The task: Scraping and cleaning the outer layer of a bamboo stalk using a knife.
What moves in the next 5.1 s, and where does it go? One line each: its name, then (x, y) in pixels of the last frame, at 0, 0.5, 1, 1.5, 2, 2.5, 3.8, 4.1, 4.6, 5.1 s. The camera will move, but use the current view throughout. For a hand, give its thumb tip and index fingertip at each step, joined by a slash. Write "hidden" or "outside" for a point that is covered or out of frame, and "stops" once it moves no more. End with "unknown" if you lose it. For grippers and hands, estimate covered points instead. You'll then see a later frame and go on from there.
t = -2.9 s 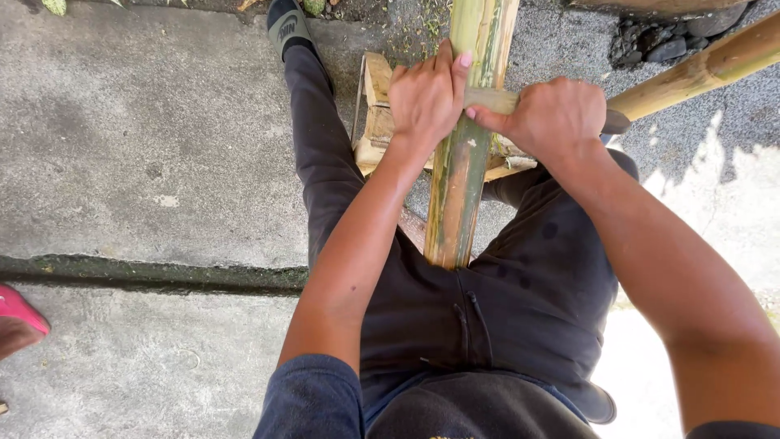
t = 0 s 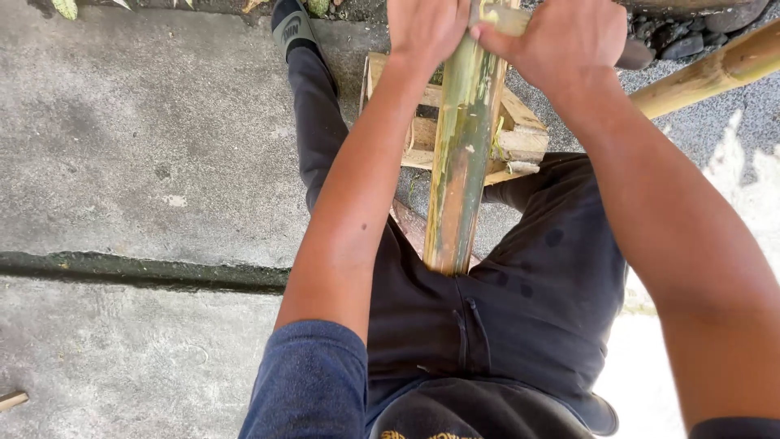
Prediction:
black-handled knife: (509, 21) (498, 26) (514, 23) (502, 68) (504, 49) (500, 73) (508, 31) (496, 136) (502, 116) (503, 106)
right hand: (486, 29)/(541, 16) (473, 37)/(536, 38) (484, 36)/(543, 54) (479, 86)/(545, 91) (477, 73)/(548, 71) (475, 86)/(552, 91) (481, 57)/(540, 74) (473, 149)/(530, 151) (476, 129)/(535, 134) (481, 118)/(539, 124)

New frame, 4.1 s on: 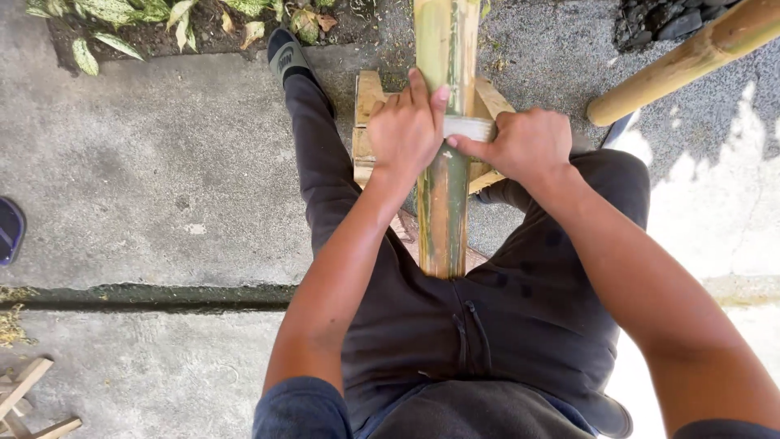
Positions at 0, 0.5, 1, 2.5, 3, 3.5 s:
black-handled knife: (473, 128) (477, 109) (477, 100) (472, 49) (471, 117) (473, 117)
left hand: (442, 85)/(414, 67) (441, 60)/(416, 51) (443, 47)/(419, 43) unknown
right hand: (452, 142)/(509, 140) (452, 124)/(512, 123) (457, 113)/(515, 114) (452, 51)/(497, 81) (450, 132)/(504, 128) (452, 139)/(505, 134)

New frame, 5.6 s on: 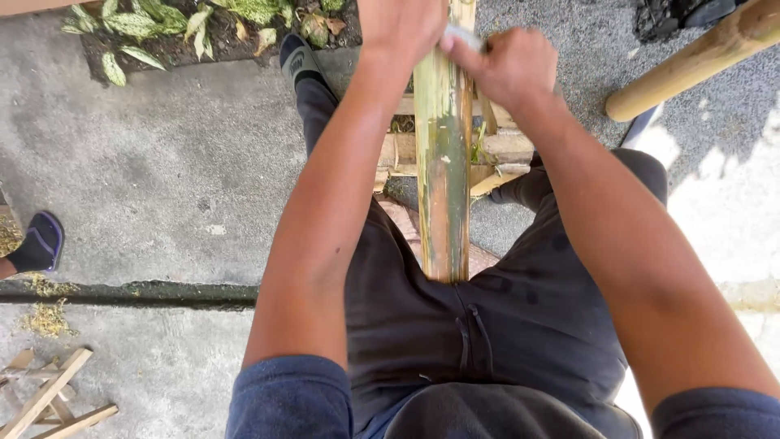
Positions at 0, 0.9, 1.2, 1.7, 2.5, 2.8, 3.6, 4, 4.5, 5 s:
black-handled knife: (468, 40) (465, 88) (462, 93) (465, 68) (476, 66) (475, 111) (472, 52) (472, 23) (470, 20) (471, 32)
left hand: (444, 8)/(424, 10) (425, 46)/(412, 80) (425, 52)/(413, 86) (433, 10)/(405, 27) (443, 18)/(417, 39) (445, 64)/(411, 56) outside/(415, 19) outside/(415, 9) outside outside/(431, 2)
right hand: (448, 45)/(498, 67) (440, 114)/(505, 110) (439, 116)/(504, 107) (440, 88)/(501, 98) (452, 91)/(512, 90) (454, 129)/(512, 125) (451, 71)/(511, 71) (450, 43)/(502, 31) (451, 36)/(497, 26) (451, 38)/(495, 52)

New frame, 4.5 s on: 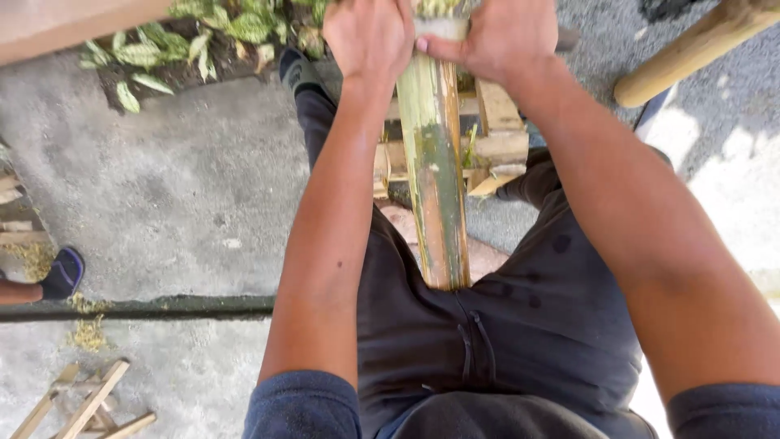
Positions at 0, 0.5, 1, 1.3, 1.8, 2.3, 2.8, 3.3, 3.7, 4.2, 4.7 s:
black-handled knife: (445, 29) (446, 41) (454, 135) (457, 126) (454, 99) (446, 54) (442, 39) (449, 36) (455, 144) (454, 121) (455, 112)
left hand: outside/(388, 14) outside/(401, 17) (417, 100)/(382, 88) (419, 84)/(383, 79) (415, 48)/(385, 59) (404, 4)/(383, 33) outside/(378, 12) outside/(400, 4) (424, 107)/(384, 97) (416, 78)/(382, 78) (417, 65)/(385, 69)
right hand: (425, 49)/(477, 29) (424, 52)/(476, 58) (438, 159)/(495, 142) (438, 147)/(497, 133) (432, 119)/(494, 108) (426, 77)/(488, 69) (422, 60)/(485, 48) (425, 43)/(479, 54) (437, 160)/(491, 147) (435, 143)/(492, 130) (435, 134)/(492, 122)

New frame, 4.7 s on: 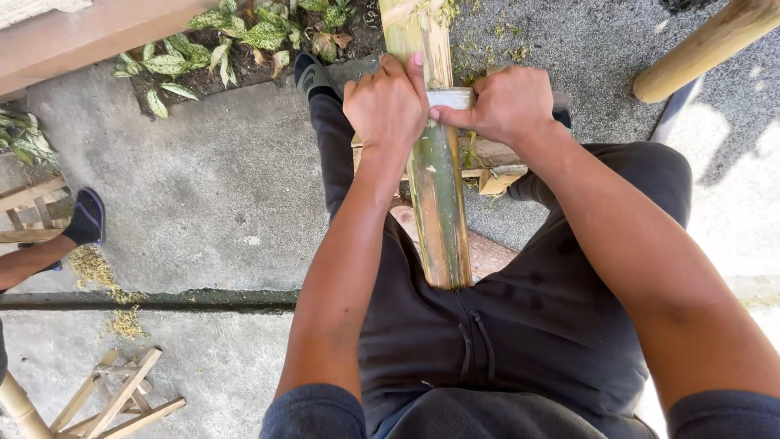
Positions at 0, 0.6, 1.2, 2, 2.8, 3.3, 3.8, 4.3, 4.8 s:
black-handled knife: (452, 99) (445, 79) (441, 38) (451, 121) (458, 137) (453, 118) (449, 113) (445, 99) (448, 89)
left hand: (413, 54)/(386, 61) (407, 26)/(387, 50) outside (416, 92)/(373, 76) (427, 107)/(386, 94) (421, 77)/(387, 85) (413, 75)/(379, 74) (409, 64)/(378, 64) (411, 47)/(377, 47)
right hand: (434, 121)/(490, 109) (426, 94)/(486, 85) (422, 59)/(482, 53) (433, 144)/(486, 127) (442, 158)/(496, 144) (435, 136)/(484, 121) (434, 137)/(486, 124) (431, 126)/(484, 113) (432, 112)/(484, 99)

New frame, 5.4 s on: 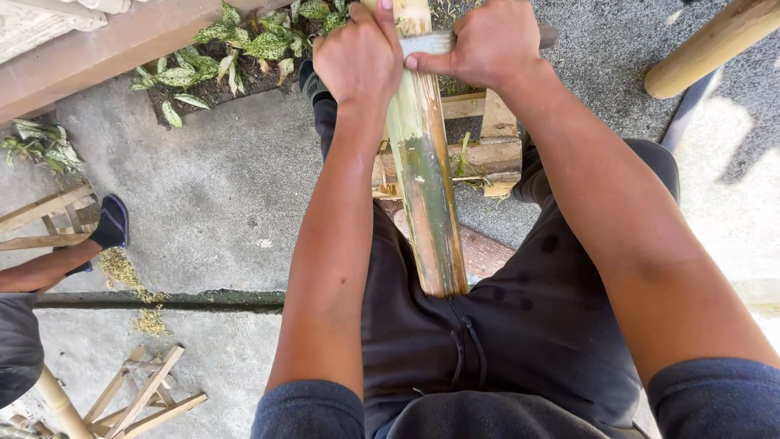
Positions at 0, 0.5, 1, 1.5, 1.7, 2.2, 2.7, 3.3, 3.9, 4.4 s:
black-handled knife: (428, 44) (444, 94) (432, 31) (431, 27) (420, 45) (502, 46) (390, 24) (288, 81) (302, 80) (264, 184)
green partly scraped bamboo stalk: (416, 124) (416, 124) (416, 124) (403, 119) (396, 123) (404, 130) (432, 96) (406, 83) (388, 110) (383, 176)
long dark machete: (684, 112) (684, 112) (684, 112) (684, 112) (684, 112) (684, 112) (684, 112) (679, 111) (756, 208) hidden
left hand: outside/(362, 19) (407, 55)/(370, 52) outside/(359, 1) (378, 119)/(334, 88) (425, 168)/(361, 134) (487, 164)/(483, 103) (416, 117)/(420, 134) (365, 132)/(385, 139) (377, 146)/(392, 145) (349, 251)/(352, 254)
right hand: (414, 71)/(470, 53) (426, 114)/(485, 107) (411, 56)/(477, 45) (415, 80)/(410, 116) (411, 117)/(426, 121) (462, 97)/(472, 132) (684, 124)/(675, 137) (634, 188)/(659, 196) outside unknown

